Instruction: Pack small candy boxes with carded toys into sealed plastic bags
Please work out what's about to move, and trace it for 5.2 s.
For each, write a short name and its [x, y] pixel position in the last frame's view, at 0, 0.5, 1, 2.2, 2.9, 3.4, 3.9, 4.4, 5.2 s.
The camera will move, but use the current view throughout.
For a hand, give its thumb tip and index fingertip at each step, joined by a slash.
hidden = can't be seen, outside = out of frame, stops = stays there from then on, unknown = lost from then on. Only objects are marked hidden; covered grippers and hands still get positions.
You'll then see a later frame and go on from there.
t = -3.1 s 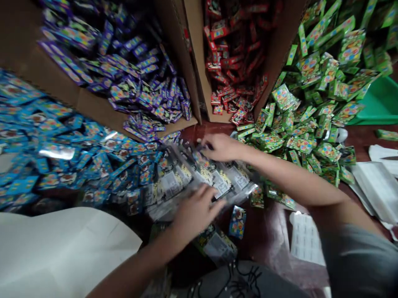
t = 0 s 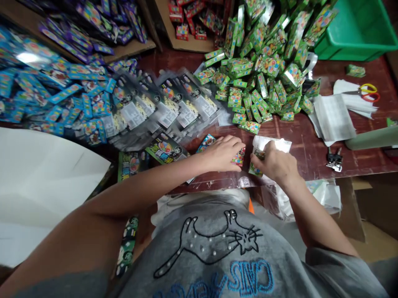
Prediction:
clear bag with printed toy card: [168, 152] [184, 166] [177, 178] [189, 171] [191, 168] [192, 166] [198, 165] [199, 167] [203, 170]
blue candy box: [206, 142] [206, 142] [205, 148] [206, 162] hidden hidden hidden hidden hidden
purple candy box: [225, 163] [221, 166] [221, 166] [221, 166] [216, 158] [215, 158] hidden hidden hidden
red candy box: [239, 156] [240, 153] [241, 151] [241, 151] hidden hidden [240, 156] [220, 163] [224, 167]
green candy box: [256, 164] [242, 160] [242, 160] [242, 160] [242, 160] [242, 160] [242, 160] [238, 161] [233, 163]
left hand: [239, 167]/[244, 147] [171, 171]/[195, 157] [177, 191]/[169, 165] [188, 182]/[185, 157] [189, 179]/[191, 154] [191, 177]/[190, 151] [195, 177]/[197, 152] [197, 178]/[200, 153] [204, 181]/[207, 155]
right hand: [251, 155]/[265, 150] [219, 173]/[209, 141] [201, 158]/[210, 132] [212, 176]/[204, 142] [220, 167]/[206, 150] [216, 171]/[210, 149] [236, 168]/[235, 141] [219, 176]/[211, 151] [238, 179]/[236, 155]

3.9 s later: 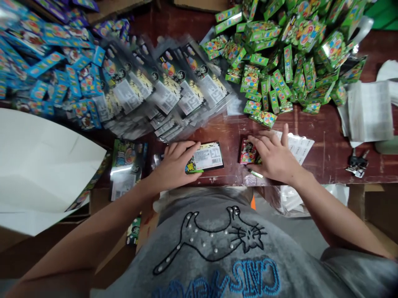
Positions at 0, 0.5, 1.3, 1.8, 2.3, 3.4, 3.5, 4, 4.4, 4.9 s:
clear bag with printed toy card: [200, 157] [201, 159] [207, 164] [199, 157] [211, 149] [232, 163] [234, 164] [243, 165] [250, 167] [247, 167]
red candy box: [248, 151] [226, 157] [229, 162] hidden hidden hidden hidden hidden hidden hidden
green candy box: [256, 171] [250, 169] [243, 167] [233, 146] [229, 131] hidden hidden hidden hidden hidden
white sticker sheet: [297, 149] [297, 149] [297, 149] [297, 149] [297, 149] [297, 149] [297, 149] [297, 149] [297, 149] [280, 151]
left hand: [197, 171]/[200, 144] [199, 171]/[203, 144] [206, 176]/[211, 148] [205, 170]/[203, 141] [220, 161]/[210, 129] [231, 138]/[230, 139] [236, 140]/[233, 140] [246, 147]/[243, 145] [264, 145]/[262, 147] [259, 145]/[258, 144]
right hand: [243, 166]/[244, 135] [223, 172]/[216, 144] [244, 179]/[245, 153] [231, 163]/[231, 133] [230, 147]/[230, 117] [247, 148]/[244, 142] [247, 147]/[246, 146] [264, 150]/[259, 150] [271, 131]/[267, 127] [290, 138]/[289, 129]

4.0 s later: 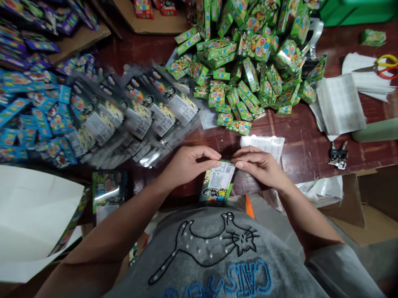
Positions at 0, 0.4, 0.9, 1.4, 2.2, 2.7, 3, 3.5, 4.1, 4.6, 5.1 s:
clear bag with printed toy card: [218, 183] [229, 181] [227, 181] [217, 190] [201, 206] [169, 166] [185, 195] [182, 205] [178, 206] [176, 209] [175, 210]
white sticker sheet: [264, 149] [264, 149] [260, 158] [266, 154] stops
left hand: [221, 163]/[219, 160] [241, 156]/[241, 158] [237, 156]/[237, 155] [221, 167]/[221, 163] [204, 183]/[203, 177] [139, 181]/[116, 162] [180, 195]/[172, 175] [167, 185]/[173, 181] [168, 181]/[171, 182] [169, 196]/[172, 187] [168, 191]/[171, 188]
right hand: [238, 164]/[234, 164] [248, 139]/[245, 136] [259, 150]/[258, 140] [224, 168]/[230, 140] [211, 177]/[209, 157] [212, 177]/[237, 138] [198, 177]/[214, 137] [192, 184]/[194, 153] [179, 181]/[194, 142] [191, 194]/[189, 151] [175, 187]/[174, 182]

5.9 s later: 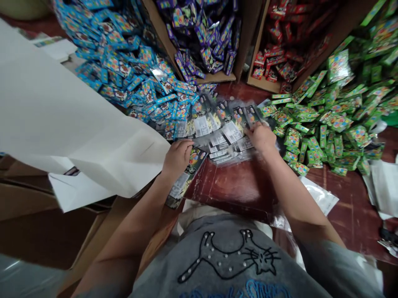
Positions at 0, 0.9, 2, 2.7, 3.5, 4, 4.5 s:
clear bag with printed toy card: [187, 172] [191, 164] stops
clear bag with printed toy card: [253, 120] [263, 182] [251, 181] [237, 173] stops
blue candy box: hidden hidden hidden [190, 92] [270, 164] [261, 174] [261, 174]
purple candy box: hidden hidden hidden [196, 65] [274, 186] [283, 184] [278, 182]
left hand: [190, 148]/[195, 145] [265, 170]/[261, 170] [222, 134]/[222, 128] [195, 104]/[183, 76] [266, 177]/[272, 164] [282, 147]/[287, 134] [272, 69]/[278, 59]
right hand: [247, 132]/[252, 130] [274, 169]/[276, 155] [255, 170]/[256, 171] [198, 66]/[195, 61] [270, 195]/[277, 172] [278, 194]/[280, 176] [285, 157]/[287, 144]

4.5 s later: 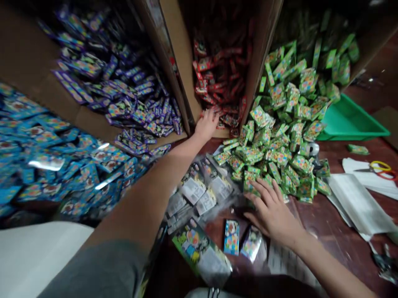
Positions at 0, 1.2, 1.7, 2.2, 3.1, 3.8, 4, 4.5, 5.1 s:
clear bag with printed toy card: [202, 252] [202, 252] [202, 252] [202, 252] [222, 278] [209, 275] [209, 269] [211, 275] [213, 258]
blue candy box: [231, 237] [231, 237] [231, 237] [231, 237] [231, 237] [236, 232] [235, 247] [234, 267] hidden
purple candy box: [251, 243] [251, 243] [251, 243] [251, 243] [251, 243] [251, 243] [251, 243] [251, 243] [259, 239]
red candy box: hidden hidden [207, 134] [286, 270] hidden [278, 260] stops
green candy box: hidden [239, 159] [290, 243] [299, 271] stops
bunch of red candy boxes: [219, 103] [220, 131] [212, 144] stops
left hand: [216, 124]/[218, 115] [224, 143]/[219, 130] [212, 136]/[207, 120] [279, 257]/[278, 240] outside/[230, 257] [214, 290]/[209, 250] [212, 287]/[209, 246] [206, 282]/[212, 246] [212, 274]/[215, 239]
right hand: [247, 212]/[244, 196] [235, 164]/[235, 162] [290, 255]/[287, 236] [303, 275]/[305, 248] [244, 256]/[253, 218] [225, 244]/[235, 216] [234, 268]/[229, 232] [237, 289]/[231, 242] [253, 255]/[259, 223]

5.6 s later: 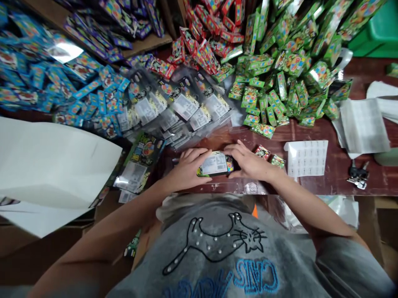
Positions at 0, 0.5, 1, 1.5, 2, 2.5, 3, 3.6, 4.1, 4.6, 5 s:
clear bag with printed toy card: [208, 165] [216, 163] [216, 161] [221, 161] [221, 161] [228, 154] [232, 165] [234, 166] [239, 172] [242, 167] [248, 177]
red candy box: [262, 152] [245, 167] [235, 159] hidden hidden hidden hidden hidden hidden hidden hidden
green candy box: [277, 161] [277, 161] [262, 161] [248, 160] [245, 157] [243, 147] hidden hidden hidden hidden hidden
left hand: [207, 178]/[211, 153] [210, 176]/[217, 152] [213, 174]/[217, 150] [217, 176]/[224, 151] [218, 176]/[225, 151] [225, 172]/[224, 139] [230, 159]/[228, 143] [231, 146]/[230, 141] [238, 147]/[235, 150] [238, 150]/[237, 150] [251, 154]/[248, 153]
right hand: [227, 177]/[218, 152] [246, 180]/[244, 157] [244, 180]/[254, 143] [246, 173]/[242, 153] [243, 173]/[237, 150] [240, 174]/[246, 140] [245, 155]/[243, 148] [247, 155]/[246, 148] [248, 153]/[247, 156] [246, 159]/[245, 155] [288, 164]/[291, 152]

